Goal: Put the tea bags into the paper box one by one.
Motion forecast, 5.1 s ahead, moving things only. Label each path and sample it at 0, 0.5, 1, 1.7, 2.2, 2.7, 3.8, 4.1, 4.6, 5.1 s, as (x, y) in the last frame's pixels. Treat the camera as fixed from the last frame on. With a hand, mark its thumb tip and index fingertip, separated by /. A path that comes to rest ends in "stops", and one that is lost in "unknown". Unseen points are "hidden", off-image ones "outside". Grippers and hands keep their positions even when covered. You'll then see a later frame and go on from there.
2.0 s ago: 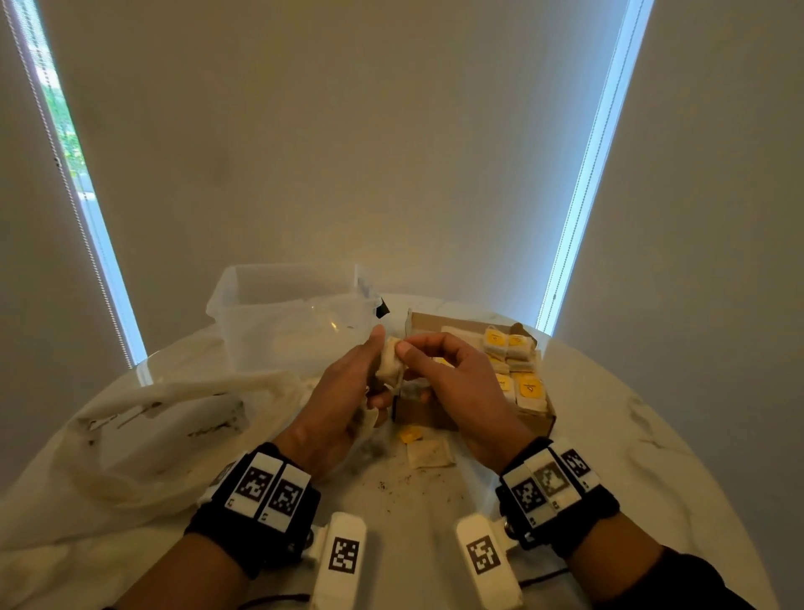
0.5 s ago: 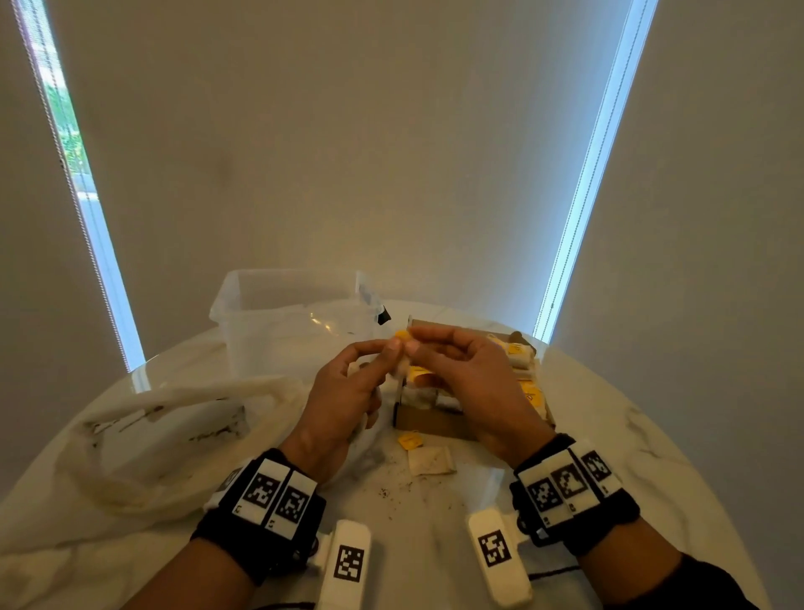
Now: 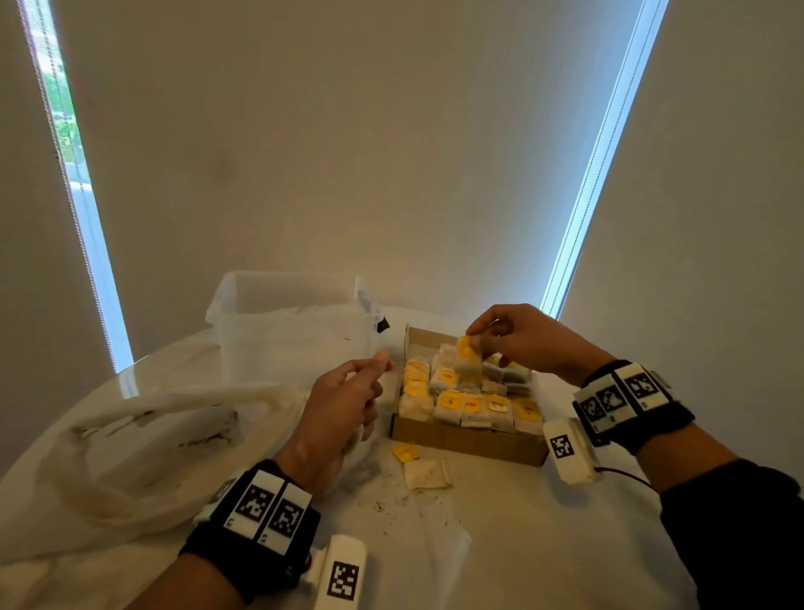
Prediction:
tea bag with yellow tag: (466, 356) (456, 362) (442, 364) stops
tea bag with yellow tag: hidden hidden (346, 397) (388, 364) (408, 361) (461, 350) (462, 363) (463, 367) stops
left hand: (379, 355)/(392, 370) (369, 351)/(386, 369) (308, 329)/(371, 348) (366, 342)/(408, 367) (370, 343)/(403, 369) (389, 353)/(397, 369) (382, 357)/(392, 373) stops
right hand: (473, 341)/(471, 335) (465, 348)/(465, 344) (349, 420)/(355, 391) (406, 359)/(404, 357) (441, 334)/(423, 344) (471, 338)/(462, 322) (455, 333)/(453, 324) (463, 353)/(464, 351) (455, 375)/(462, 354) (453, 374)/(462, 366)

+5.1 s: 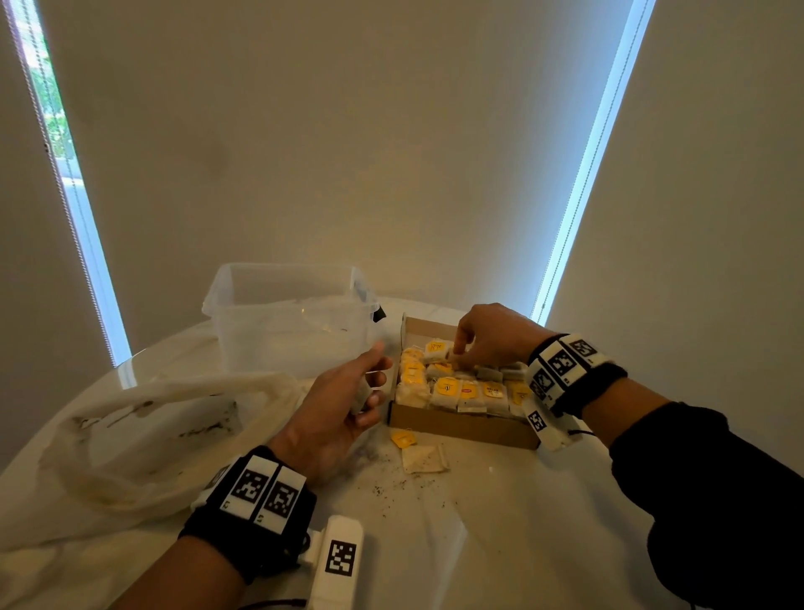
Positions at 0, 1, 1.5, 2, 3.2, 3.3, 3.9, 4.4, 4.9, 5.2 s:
tea bag with yellow tag: (362, 392) (352, 382) (374, 369) (407, 368) (407, 390) (406, 391) (410, 392) stops
white tea bag: hidden hidden (366, 391) hidden hidden hidden (372, 381) (415, 345) (407, 374) (390, 442)
left hand: (382, 346)/(391, 364) (343, 327)/(377, 357) (339, 323)/(387, 346) (391, 351)/(396, 356) (396, 402)/(394, 388) (396, 401)/(394, 387) (317, 316)/(372, 330) (365, 327)/(391, 335) (388, 352)/(395, 355) (382, 353)/(387, 356)
right hand: (450, 362)/(458, 353) (428, 323)/(431, 323) (374, 368)/(380, 365) (412, 340)/(406, 347) (409, 396)/(411, 378) (404, 397)/(410, 374) (372, 402)/(375, 382) (427, 347)/(427, 348) (418, 368)/(418, 346) (425, 363)/(420, 357)

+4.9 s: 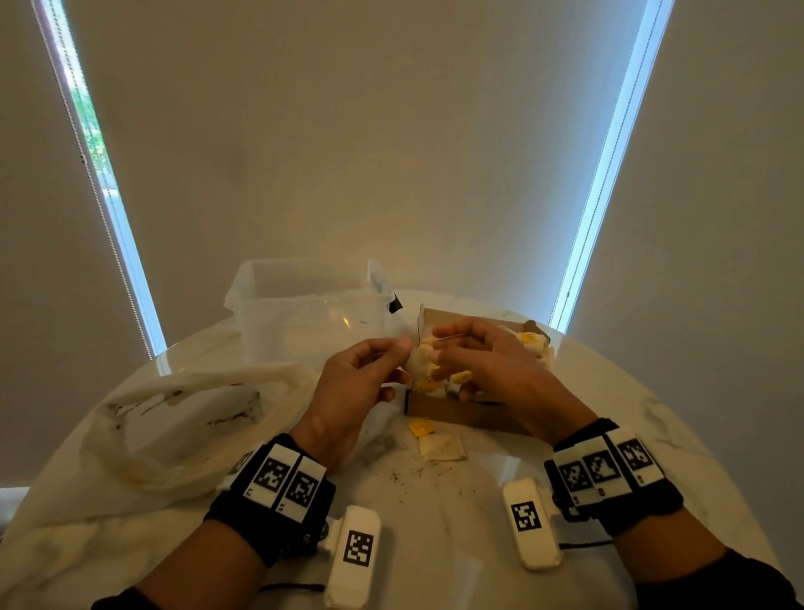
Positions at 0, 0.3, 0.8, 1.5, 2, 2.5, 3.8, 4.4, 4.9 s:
white tea bag: (421, 362) (405, 430) (402, 398) (424, 353) (428, 365) (430, 379) hidden (432, 380) (432, 380)
flat tea bag with yellow tag: (441, 447) (441, 447) (441, 447) (441, 447) (441, 447) (441, 447) (426, 348) (393, 352) (443, 364)
left hand: (402, 341)/(410, 344) (396, 343)/(401, 345) (376, 325)/(390, 338) (404, 343)/(407, 339) (405, 365)/(399, 353) (410, 381)/(404, 368) (410, 340)/(418, 341) (387, 339)/(399, 351) (432, 369)/(444, 340)
right hand: (432, 356)/(433, 335) (439, 352)/(435, 346) (400, 395)/(405, 393) (434, 343)/(434, 343) (432, 351)/(438, 353) (428, 367)/(432, 348) (434, 351)/(425, 354) (448, 336)/(430, 340) (452, 331)/(440, 338)

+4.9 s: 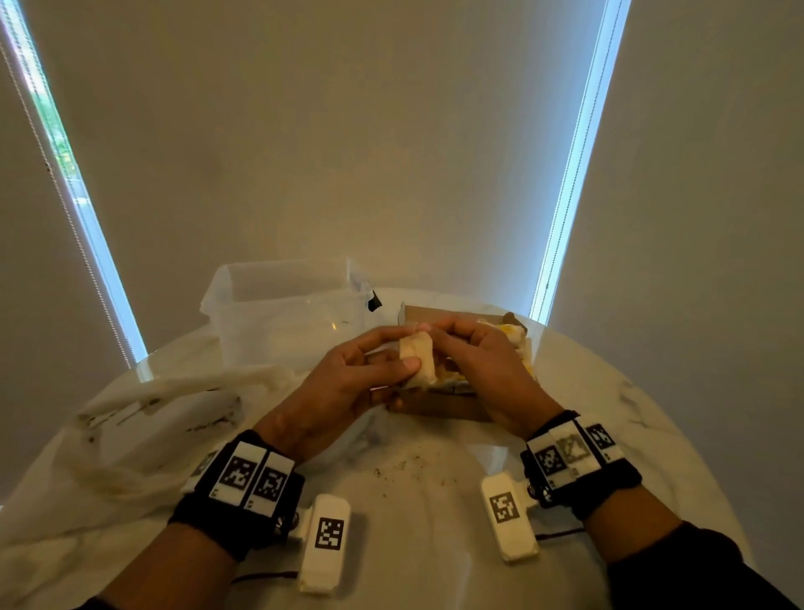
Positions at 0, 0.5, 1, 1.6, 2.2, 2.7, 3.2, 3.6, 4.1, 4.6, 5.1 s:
flat tea bag with yellow tag: (418, 358) (386, 333) (390, 353) (401, 354) (404, 354) (416, 370) (413, 377) (455, 331) (481, 325) (408, 359) (404, 374)
left hand: (408, 364)/(420, 335) (382, 334)/(386, 295) (378, 349)/(399, 331) (389, 350)/(409, 322) (406, 357)/(414, 323) (412, 355)/(421, 335) (386, 331)/(408, 350) (378, 329)/(394, 337) (407, 359)/(419, 353) (359, 327)/(375, 340) (357, 329)/(372, 343)
right hand: (428, 326)/(417, 334) (428, 330)/(415, 335) (416, 348)/(415, 341) (427, 349)/(418, 339) (420, 345)/(417, 337) (419, 350)/(414, 328) (414, 357)/(405, 327) (459, 314)/(457, 310) (485, 304)/(487, 301) (407, 351)/(413, 345) (404, 368)/(408, 365)

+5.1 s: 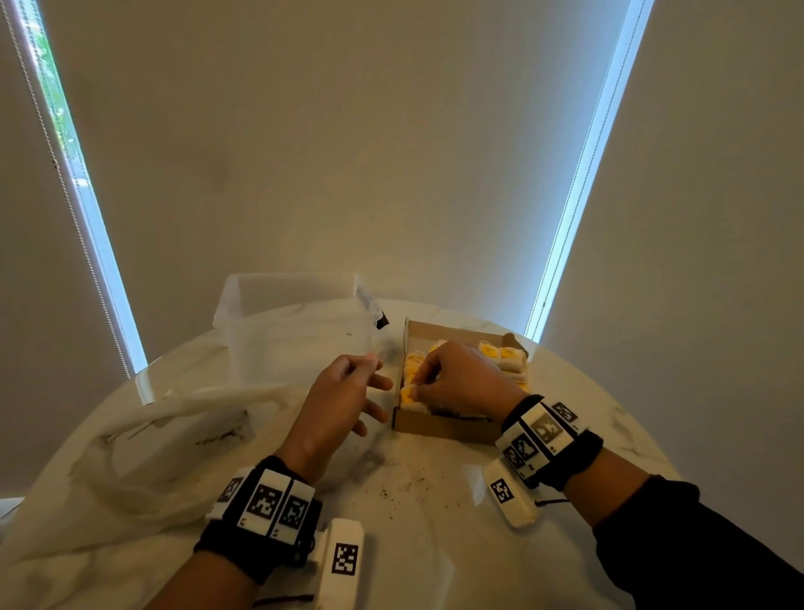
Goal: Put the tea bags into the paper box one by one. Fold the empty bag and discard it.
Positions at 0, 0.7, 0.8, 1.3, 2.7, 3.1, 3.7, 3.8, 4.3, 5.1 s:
translucent white plastic bag: (182, 455) (182, 455) (182, 455) (201, 458) (328, 407) (313, 410) (318, 413) (324, 412) (320, 400) (316, 399)
left hand: (370, 352)/(382, 365) (403, 334)/(400, 337) (397, 324)/(391, 320) (153, 421)/(122, 391) (253, 389)/(252, 378) (253, 341)/(252, 331) (232, 371)/(242, 361) (255, 364)/(260, 359) (241, 335)/(233, 319) (225, 348)/(262, 320)
right hand: (411, 389)/(415, 386) (440, 373)/(435, 366) (420, 380)/(417, 370) (281, 410)/(292, 395) (382, 387)/(392, 385) (362, 431)/(349, 428) (387, 380)/(387, 376) (389, 374)/(398, 370) (392, 375)/(390, 367) (406, 367)/(380, 354)

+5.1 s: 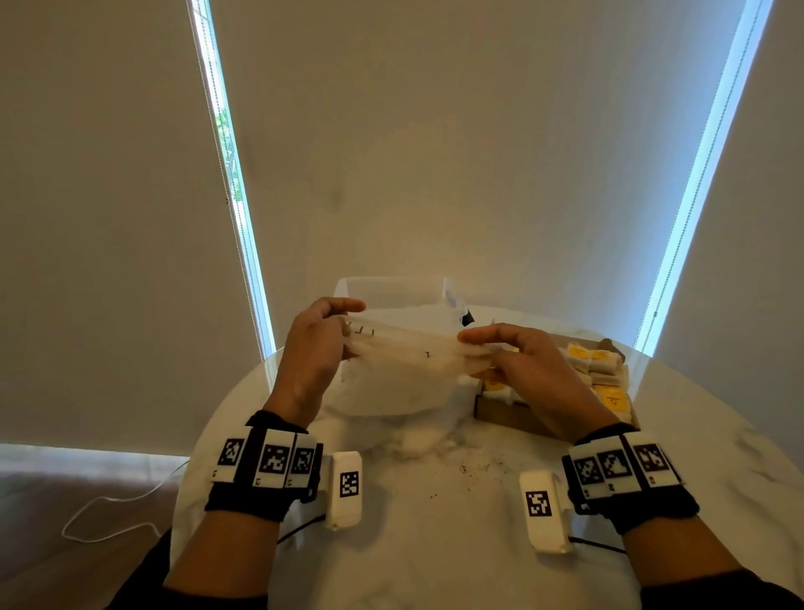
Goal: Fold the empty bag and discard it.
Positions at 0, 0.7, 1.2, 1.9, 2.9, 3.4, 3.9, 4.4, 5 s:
translucent white plastic bag: (404, 371) (417, 351) (412, 348) (413, 330) (378, 279) (397, 312) (403, 357) (399, 330) (386, 316)
left hand: (336, 326)/(364, 305) (376, 324)/(371, 327) (344, 310)/(338, 275) (362, 194)/(346, 232) (253, 201)/(271, 231) (287, 251)/(297, 276) (382, 272)/(373, 309) (345, 256)/(353, 242) (354, 267)/(341, 252)
right hand: (486, 354)/(461, 340) (499, 308)/(490, 299) (468, 313)/(465, 301) (493, 285)/(495, 315) (498, 297)/(466, 315) (466, 316)/(452, 311) (461, 320)/(447, 305) (451, 315)/(533, 263) (446, 336)/(458, 310)

